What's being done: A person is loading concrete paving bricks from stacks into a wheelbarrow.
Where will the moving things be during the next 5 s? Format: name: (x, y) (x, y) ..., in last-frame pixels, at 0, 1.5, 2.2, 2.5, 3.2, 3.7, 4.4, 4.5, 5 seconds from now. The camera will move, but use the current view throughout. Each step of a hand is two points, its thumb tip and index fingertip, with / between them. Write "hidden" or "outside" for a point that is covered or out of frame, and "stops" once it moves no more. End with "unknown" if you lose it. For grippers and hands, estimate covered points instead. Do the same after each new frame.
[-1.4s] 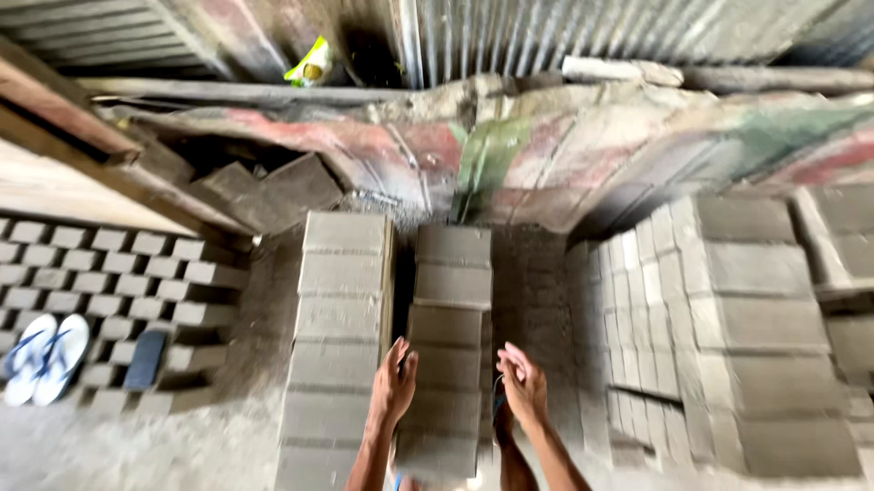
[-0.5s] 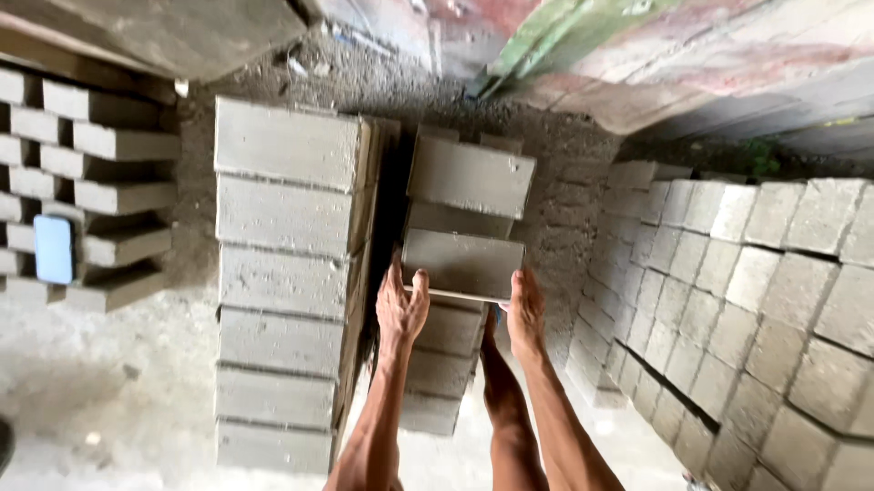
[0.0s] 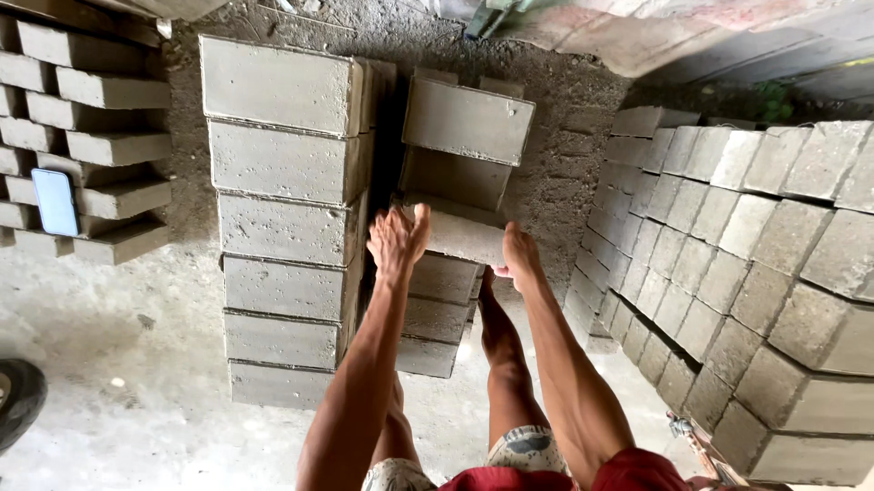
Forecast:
gray concrete paving brick: (457, 232) outside outside outside outside outside outside stops
left hand: (420, 210)/(405, 221) outside outside outside outside outside outside outside outside
right hand: (513, 226)/(505, 243) outside outside outside outside outside outside outside outside

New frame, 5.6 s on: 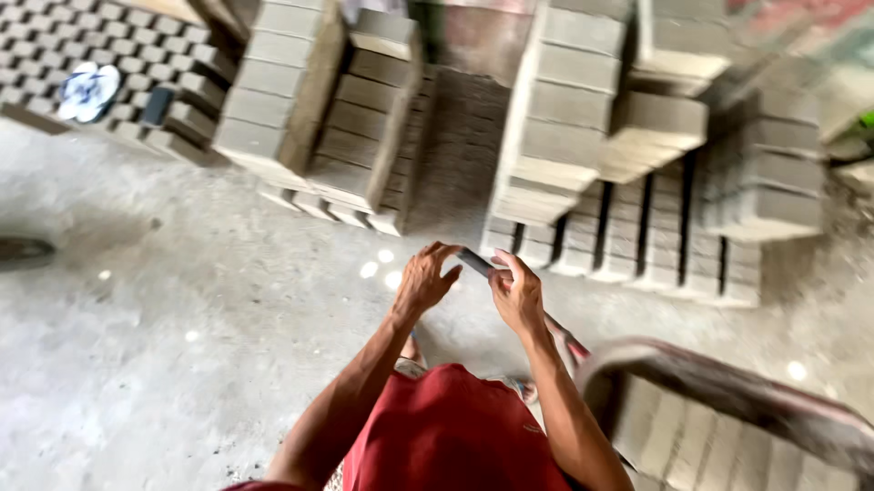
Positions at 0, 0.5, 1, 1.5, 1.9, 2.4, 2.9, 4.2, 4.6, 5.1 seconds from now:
gray concrete paving brick: (382, 31) (382, 31) (382, 31) (382, 31) (382, 31) (386, 45) (383, 93) (359, 85) (383, 177) (449, 412)
left hand: (462, 269)/(462, 250) (338, 172)/(338, 155) (301, 68)/(303, 53) (337, 8)/(335, 2) (362, 13)/(351, 20) (360, 25)/(354, 33) (359, 57)/(354, 75) (339, 90)/(356, 59) (357, 168)/(397, 162) (434, 390)/(468, 416)
right hand: (490, 273)/(490, 253) (364, 168)/(364, 148) (336, 58)/(337, 44) (377, 15)/(385, 11) (398, 2)/(414, 13) (406, 17)/(415, 24) (405, 71)/(407, 88) (353, 92)/(363, 66) (359, 185)/(391, 164) (419, 416)/(462, 427)

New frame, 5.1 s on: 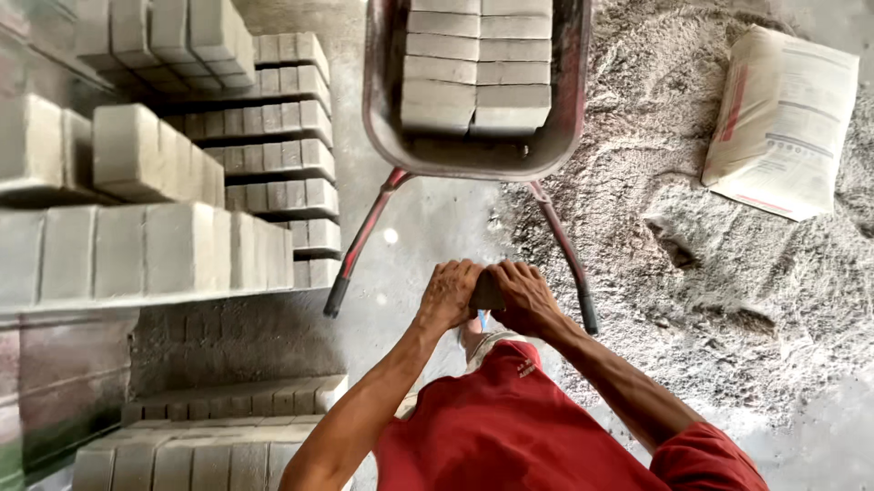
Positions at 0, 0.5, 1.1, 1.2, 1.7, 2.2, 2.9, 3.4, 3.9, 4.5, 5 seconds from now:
gray concrete paving brick: (485, 289) (521, 142) (521, 2) outside outside outside outside stops
left hand: (471, 310)/(481, 272) (504, 165)/(520, 127) (509, 14)/outside (512, 3)/outside outside (508, 1)/outside (448, 8)/(433, 5) (345, 196)/(326, 182) (353, 413)/(333, 422) outside outside
right hand: (497, 317)/(492, 274) (529, 169)/(530, 127) (527, 24)/outside (529, 13)/outside outside (522, 2)/outside outside (350, 165)/(353, 169) (321, 409)/(302, 416) outside outside

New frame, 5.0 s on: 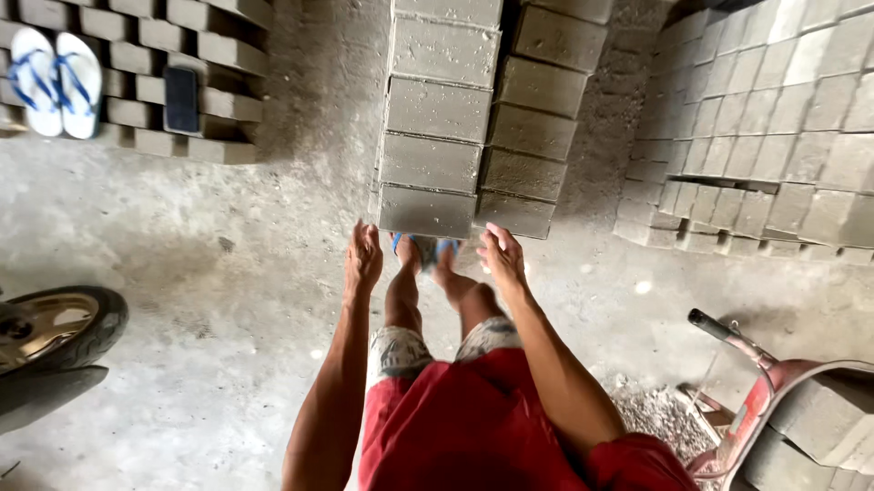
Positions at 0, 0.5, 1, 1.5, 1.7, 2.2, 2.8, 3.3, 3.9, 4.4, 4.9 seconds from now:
gray concrete paving brick: (427, 213) (424, 211) (426, 225) (423, 209) (423, 218) (523, 317) (748, 490) outside outside outside outside
left hand: (371, 226)/(362, 220) (378, 196)/(378, 191) (384, 207)/(384, 222) (408, 234)/(413, 190) (411, 221)/(418, 199) (484, 322)/(531, 299) (719, 467)/(762, 485) outside outside outside outside
right hand: (487, 231)/(488, 225) (471, 201)/(473, 212) (466, 203)/(470, 228) (425, 229)/(435, 192) (432, 243)/(430, 200) (517, 344)/(545, 311) outside outside outside outside outside

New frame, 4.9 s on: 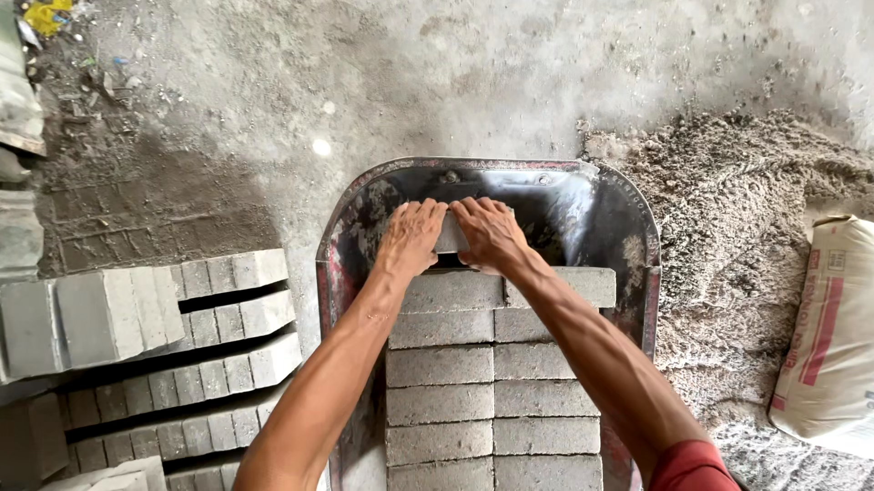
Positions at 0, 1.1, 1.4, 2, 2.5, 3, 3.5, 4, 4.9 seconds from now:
gray concrete paving brick: (449, 232) (446, 252) (448, 255) (441, 245) stops
left hand: (436, 254)/(437, 220) (434, 241)/(434, 234) (434, 248)/(436, 239) (419, 440)/(412, 401) outside outside outside outside outside
right hand: (463, 257)/(460, 218) (459, 238)/(454, 235) (461, 244)/(456, 237) (468, 416)/(459, 390) outside outside outside outside outside

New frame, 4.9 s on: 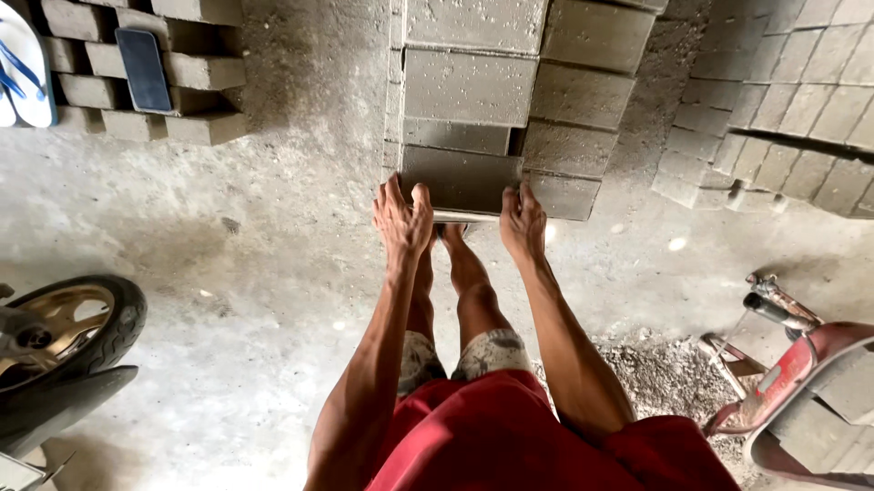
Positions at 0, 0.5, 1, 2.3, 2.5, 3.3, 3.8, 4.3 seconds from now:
gray concrete paving brick: (462, 181) (464, 192) (452, 184) outside outside outside outside outside
left hand: (418, 188)/(399, 176) (429, 158)/(408, 174) (433, 188)/(455, 162) outside outside outside outside outside
right hand: (505, 188)/(502, 190) (516, 177)/(511, 194) (462, 209)/(467, 169) outside outside outside outside outside

